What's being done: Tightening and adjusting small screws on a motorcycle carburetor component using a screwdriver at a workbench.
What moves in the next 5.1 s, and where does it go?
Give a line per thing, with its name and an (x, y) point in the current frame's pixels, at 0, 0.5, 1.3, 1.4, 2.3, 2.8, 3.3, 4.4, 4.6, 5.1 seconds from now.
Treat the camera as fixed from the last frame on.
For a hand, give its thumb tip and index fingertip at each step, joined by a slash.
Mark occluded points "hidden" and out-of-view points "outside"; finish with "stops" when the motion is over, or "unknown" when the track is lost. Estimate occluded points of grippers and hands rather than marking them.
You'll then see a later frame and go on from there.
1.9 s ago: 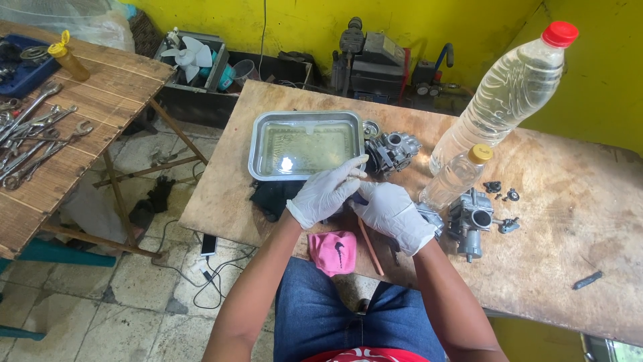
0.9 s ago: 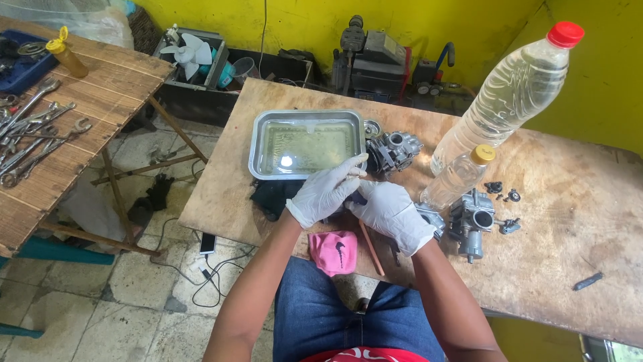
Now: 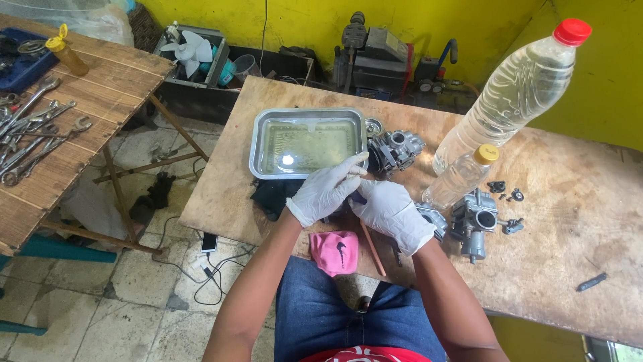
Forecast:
left hand: (360, 179)/(370, 155) (360, 178)/(369, 155) (359, 178)/(370, 155) (359, 178)/(370, 155) (359, 180)/(371, 154) (354, 175)/(364, 153) (348, 170)/(355, 153) (353, 165)/(355, 149) stops
right hand: (347, 207)/(358, 193) (348, 208)/(358, 194) (347, 208)/(356, 192) (348, 206)/(358, 192) (346, 190)/(359, 187) (345, 199)/(356, 186) (339, 199)/(350, 183) (340, 193)/(351, 181) (344, 197)/(352, 182) (345, 195)/(356, 187)

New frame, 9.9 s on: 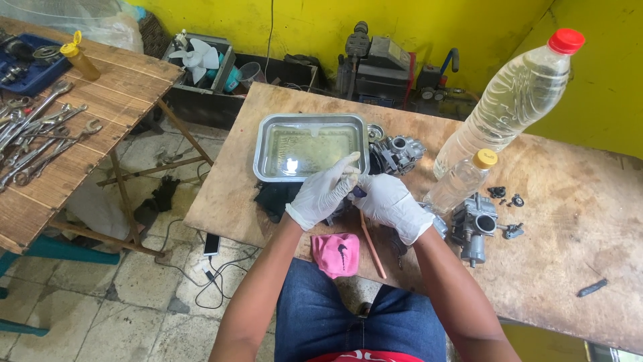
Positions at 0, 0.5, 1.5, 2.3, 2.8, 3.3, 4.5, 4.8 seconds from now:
purple-handled screwdriver: (359, 192) (358, 192) (358, 191) (379, 184) (345, 198) (344, 200) (344, 197) (344, 195)
left hand: (358, 174)/(363, 157) (358, 173)/(363, 157) (354, 172)/(361, 157) (345, 162)/(358, 149) (328, 154)/(340, 142) (281, 157)/(328, 139) (351, 228)/(341, 190) (354, 220)/(341, 193)
right hand: (354, 202)/(358, 190) (353, 200)/(358, 189) (350, 197)/(354, 186) (348, 190)/(348, 175) (339, 216)/(326, 177) (340, 219)/(327, 185) (335, 211)/(330, 188) (344, 214)/(340, 189)

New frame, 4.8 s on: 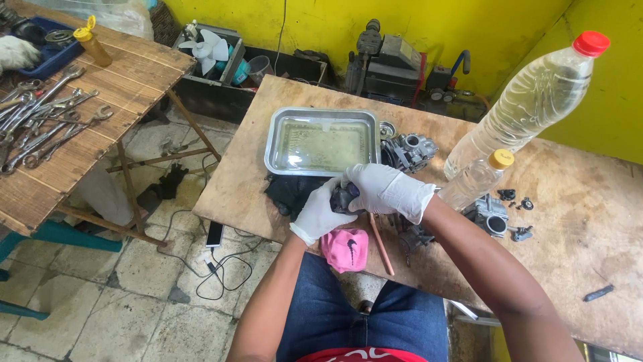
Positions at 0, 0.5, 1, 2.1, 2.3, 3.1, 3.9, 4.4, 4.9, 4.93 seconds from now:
purple-handled screwdriver: (353, 190) (376, 163) (383, 237) (366, 174) (365, 174) (342, 182) (345, 184) (346, 182) stops
right hand: (352, 209)/(349, 185) (357, 159)/(350, 149) (390, 217)/(379, 227) (384, 160)/(374, 143) (378, 160)/(369, 143) (346, 166)/(343, 143) (342, 171)/(340, 145) (336, 183)/(341, 156) (340, 172)/(336, 149) (339, 176)/(338, 150)

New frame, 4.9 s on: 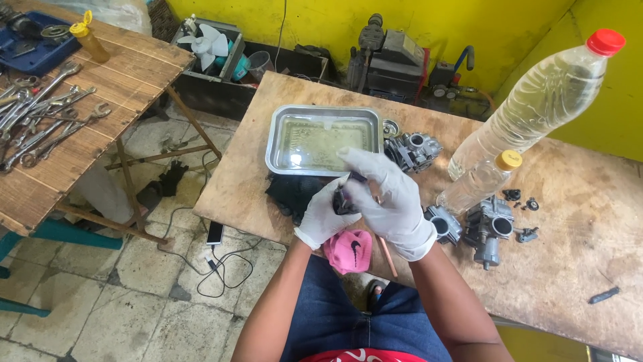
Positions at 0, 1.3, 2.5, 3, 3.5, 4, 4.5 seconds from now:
purple-handled screwdriver: (353, 182) (360, 182) (349, 181) (353, 183) (346, 186) (350, 195) (352, 182)
right hand: (345, 179)/(344, 153) (350, 182)/(353, 155) (334, 184)/(329, 162) (353, 168)/(339, 158) (340, 177)/(334, 156) (347, 179)/(342, 156) (344, 174)/(341, 149)

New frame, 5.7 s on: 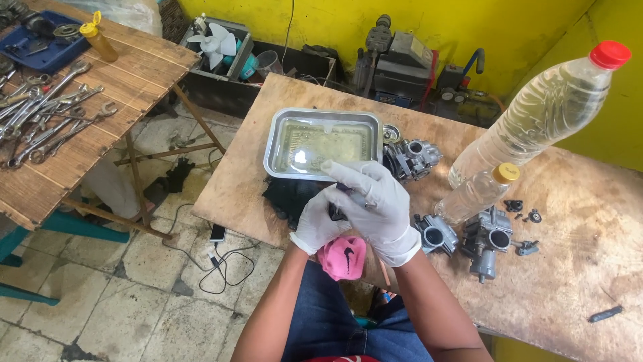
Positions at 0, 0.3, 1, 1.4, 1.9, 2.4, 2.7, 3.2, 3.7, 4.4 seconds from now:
purple-handled screwdriver: (341, 190) (343, 185) (341, 195) (343, 192) (338, 195) (342, 194) (338, 195) (339, 205) stops
right hand: (334, 182)/(328, 159) (323, 190)/(321, 159) (326, 192)/(319, 165) (330, 196)/(327, 168) (328, 197)/(319, 169) (332, 190)/(322, 165) (330, 192)/(318, 169) (344, 189)/(335, 166) (345, 189)/(326, 169) (335, 188)/(326, 164)

